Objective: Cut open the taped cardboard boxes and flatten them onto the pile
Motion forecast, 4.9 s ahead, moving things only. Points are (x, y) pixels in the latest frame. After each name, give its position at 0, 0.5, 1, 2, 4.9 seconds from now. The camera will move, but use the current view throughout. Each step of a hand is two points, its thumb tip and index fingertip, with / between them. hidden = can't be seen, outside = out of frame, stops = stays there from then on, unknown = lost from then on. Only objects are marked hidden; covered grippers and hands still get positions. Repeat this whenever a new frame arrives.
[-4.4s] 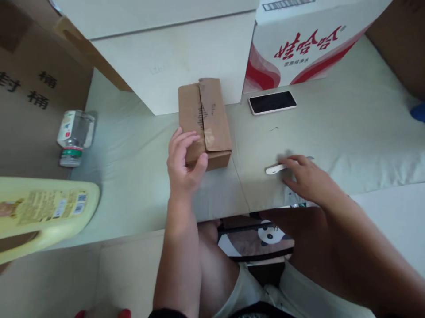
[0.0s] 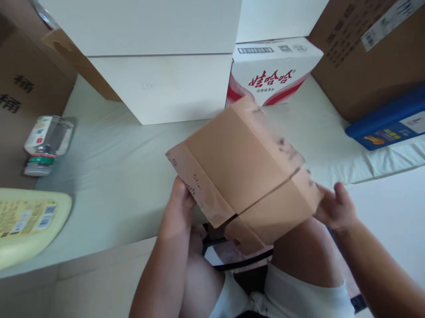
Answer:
small brown cardboard box: (242, 175) (256, 172) (346, 60) hidden hidden
white utility knife: hidden hidden (257, 179) hidden (303, 172)
brown cardboard box with clear tape: (90, 71) (90, 71) (90, 71) hidden (206, 138)
right hand: (335, 179)/(302, 187) (307, 196)/(309, 208) (365, 93)/(372, 104) unknown

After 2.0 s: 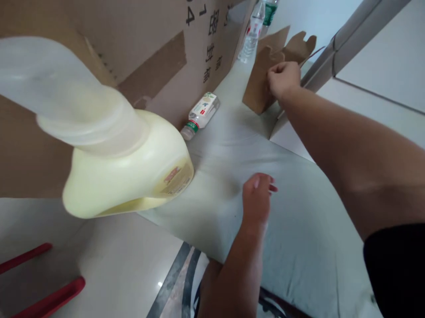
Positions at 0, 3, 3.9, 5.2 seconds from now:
left hand: (265, 178)/(270, 183) (331, 201)/(328, 203) (353, 213)/(341, 208) (373, 218)/(356, 204)

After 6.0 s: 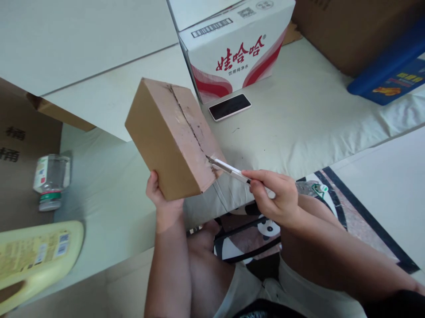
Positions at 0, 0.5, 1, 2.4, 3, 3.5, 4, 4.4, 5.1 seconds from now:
white utility knife: (239, 175) (241, 174) (238, 172) (238, 177) (237, 176) (248, 153) stops
brown cardboard box with clear tape: (174, 139) (172, 138) (170, 137) hidden (161, 141) (172, 135) (204, 147) (206, 145) (202, 148)
right hand: (254, 180)/(240, 179) (260, 180)/(244, 178) (256, 181)/(241, 177) (252, 179)/(236, 178) (254, 179)/(239, 179) (248, 167)/(242, 157) (239, 175)/(237, 151) (242, 173)/(234, 167) (230, 181)/(223, 157)

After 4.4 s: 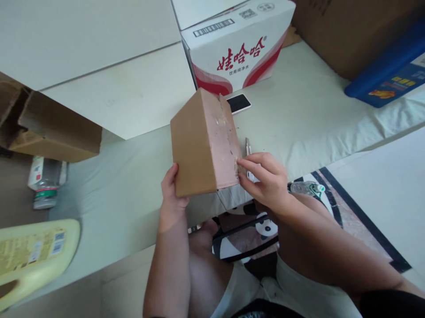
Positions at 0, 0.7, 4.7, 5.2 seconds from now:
brown cardboard box with clear tape: (206, 143) (202, 146) hidden (210, 159)
right hand: (242, 170)/(234, 164) (229, 179)/(223, 156) (286, 128)/(278, 133) (253, 167)/(256, 167)

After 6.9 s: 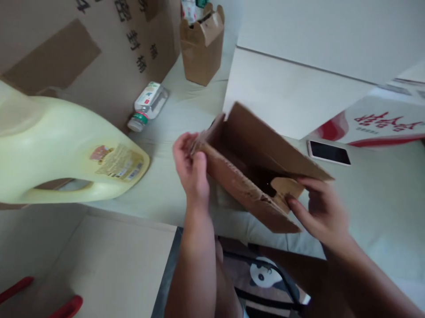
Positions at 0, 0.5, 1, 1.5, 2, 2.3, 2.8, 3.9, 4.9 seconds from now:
white utility knife: (389, 217) (389, 217) (389, 217) (389, 217) (389, 217) (389, 217) (389, 217) outside outside
brown cardboard box with tape and black print: (256, 168) (319, 187) (337, 204) (335, 210) (317, 158) (324, 172) (303, 176) (321, 178) (318, 171)
left hand: (199, 151)/(196, 144) (292, 151)/(268, 136) (259, 172)/(258, 156) (273, 170)/(270, 161) (253, 155)/(255, 172) (269, 172)/(255, 189) (278, 177)/(274, 160) (337, 223)/(338, 217) (331, 219)/(328, 196)
right hand: (286, 194)/(296, 180) (326, 225)/(364, 205) (334, 217)/(364, 206) (380, 251)/(331, 217) (340, 240)/(324, 201) (333, 227)/(333, 203) (337, 222)/(328, 209) (400, 226)/(368, 212) outside

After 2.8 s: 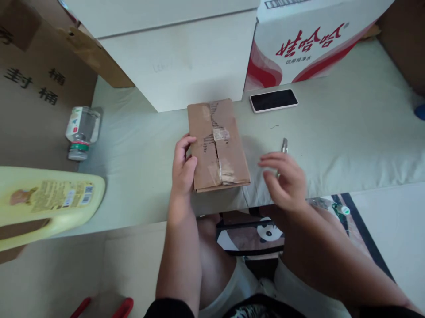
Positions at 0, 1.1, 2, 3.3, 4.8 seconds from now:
white utility knife: (284, 150) (311, 172) (382, 204) (292, 168) (292, 168)
brown cardboard box with tape and black print: (217, 145) (224, 141) (214, 137) (178, 127) (198, 149)
left hand: (196, 156)/(194, 140) (254, 176)/(253, 171) (246, 175)/(231, 157) (158, 148)/(159, 154) unknown
right hand: (262, 174)/(254, 165) (278, 162)/(270, 157) (349, 180)/(335, 169) (223, 142)/(225, 130) (251, 134)/(251, 143)

